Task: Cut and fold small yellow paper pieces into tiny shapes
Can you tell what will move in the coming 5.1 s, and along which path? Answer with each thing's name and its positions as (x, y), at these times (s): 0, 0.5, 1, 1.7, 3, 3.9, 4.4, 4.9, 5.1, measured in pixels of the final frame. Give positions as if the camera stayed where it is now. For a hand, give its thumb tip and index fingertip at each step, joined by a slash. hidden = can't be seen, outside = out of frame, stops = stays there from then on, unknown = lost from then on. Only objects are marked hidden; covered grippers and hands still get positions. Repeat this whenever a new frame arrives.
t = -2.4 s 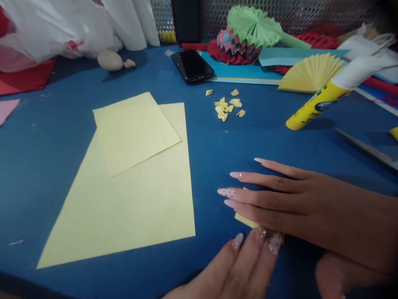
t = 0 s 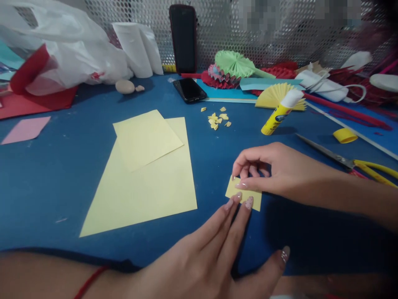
small folded yellow paper piece: (244, 194) (243, 193) (250, 202) (246, 215) (244, 226) (240, 229) (248, 222) (232, 214) (236, 208)
left hand: (239, 275)/(287, 253) (237, 267)/(289, 251) (247, 277)/(272, 253) (247, 202)/(224, 234) (250, 193)/(243, 215) (235, 182)/(212, 222) (259, 220)/(238, 245) (226, 176)/(216, 213) (229, 169)/(209, 206)
right hand: (236, 180)/(234, 180) (244, 189)/(244, 182) (253, 201)/(264, 204) (238, 197)/(254, 202) (260, 237)/(255, 237) (254, 223)/(256, 222) (246, 220)/(258, 228) (248, 227)/(265, 246) (243, 201)/(249, 216)

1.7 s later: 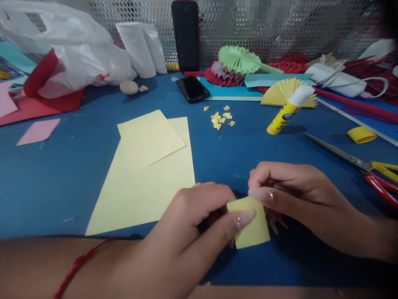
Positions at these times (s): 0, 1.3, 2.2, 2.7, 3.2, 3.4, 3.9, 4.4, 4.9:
small folded yellow paper piece: (249, 223) (246, 234) (242, 238) (251, 229) (233, 222) (238, 215) (243, 212) (244, 217) (249, 225)
left hand: (250, 208)/(225, 242) (253, 199)/(246, 222) (237, 187)/(212, 228) (263, 229)/(239, 253) (228, 181)/(217, 220) (231, 173)/(209, 212) (251, 204)/(227, 240) (286, 255)/(240, 251) (268, 234)/(249, 257)
right hand: (241, 204)/(258, 208) (263, 248)/(258, 246) (258, 231)/(259, 231) (248, 227)/(261, 236) (251, 234)/(268, 256) (245, 207)/(252, 222) (247, 211)/(267, 206) (242, 273)/(260, 238) (255, 238)/(261, 223)

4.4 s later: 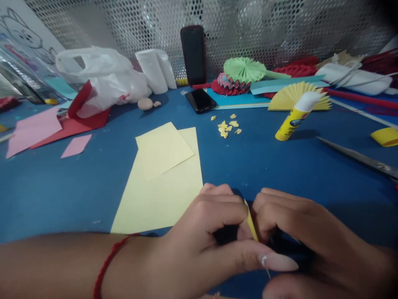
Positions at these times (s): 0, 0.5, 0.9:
small folded yellow paper piece: (252, 226) (257, 235) (257, 223)
small yellow paper rectangle: hidden (274, 227) (275, 208)
left hand: (297, 269)/(248, 261) (276, 245)/(257, 268) (237, 220)/(248, 203)
right hand: (249, 283)/(268, 249) (263, 249)/(270, 233) (269, 189)/(259, 185)

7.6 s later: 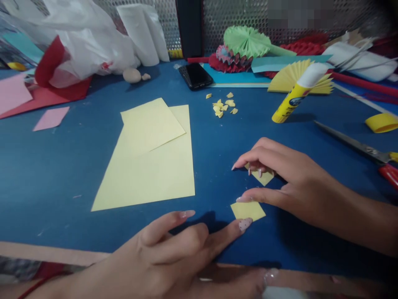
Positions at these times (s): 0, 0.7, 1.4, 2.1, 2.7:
small folded yellow paper piece: (248, 211) (251, 218) (253, 219) (246, 201) (244, 223)
left hand: outside/(265, 280) (235, 275)/(249, 240) (245, 216)/(242, 225) (252, 197)/(241, 209) (248, 207)/(236, 220)
right hand: (234, 191)/(235, 171) (270, 220)/(256, 211) (262, 209)/(261, 225) (253, 201)/(265, 202) (252, 203)/(254, 201)

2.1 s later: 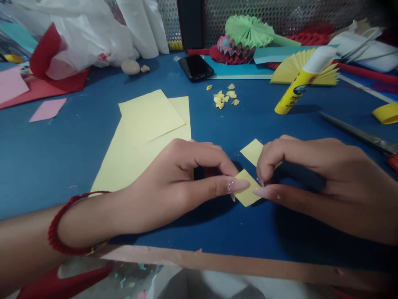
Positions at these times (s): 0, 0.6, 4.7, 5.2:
small folded yellow paper piece: (247, 189) (244, 211) (247, 213) (234, 204)
left hand: (253, 184)/(241, 197) (249, 196)/(236, 209) (219, 267)/(224, 226) (233, 265)/(262, 222)
right hand: (255, 188)/(267, 191) (254, 191)/(255, 189) unknown

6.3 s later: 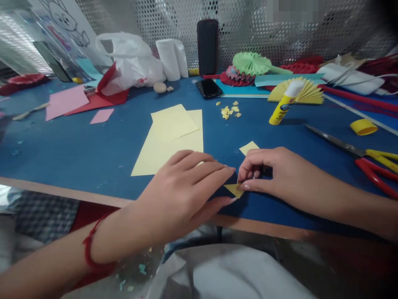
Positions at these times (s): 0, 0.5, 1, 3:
small folded yellow paper piece: (235, 190) (263, 180) (248, 137) (231, 106)
scissors with red and yellow handles: (353, 149) (353, 149) (348, 151) (271, 140)
left hand: (233, 199)/(233, 177) (260, 185)/(255, 189) (259, 153)/(242, 150) (237, 115)/(232, 117)
right hand: (240, 182)/(242, 186) (266, 171)/(269, 184) (363, 166)/(370, 160) (252, 172)/(279, 180)

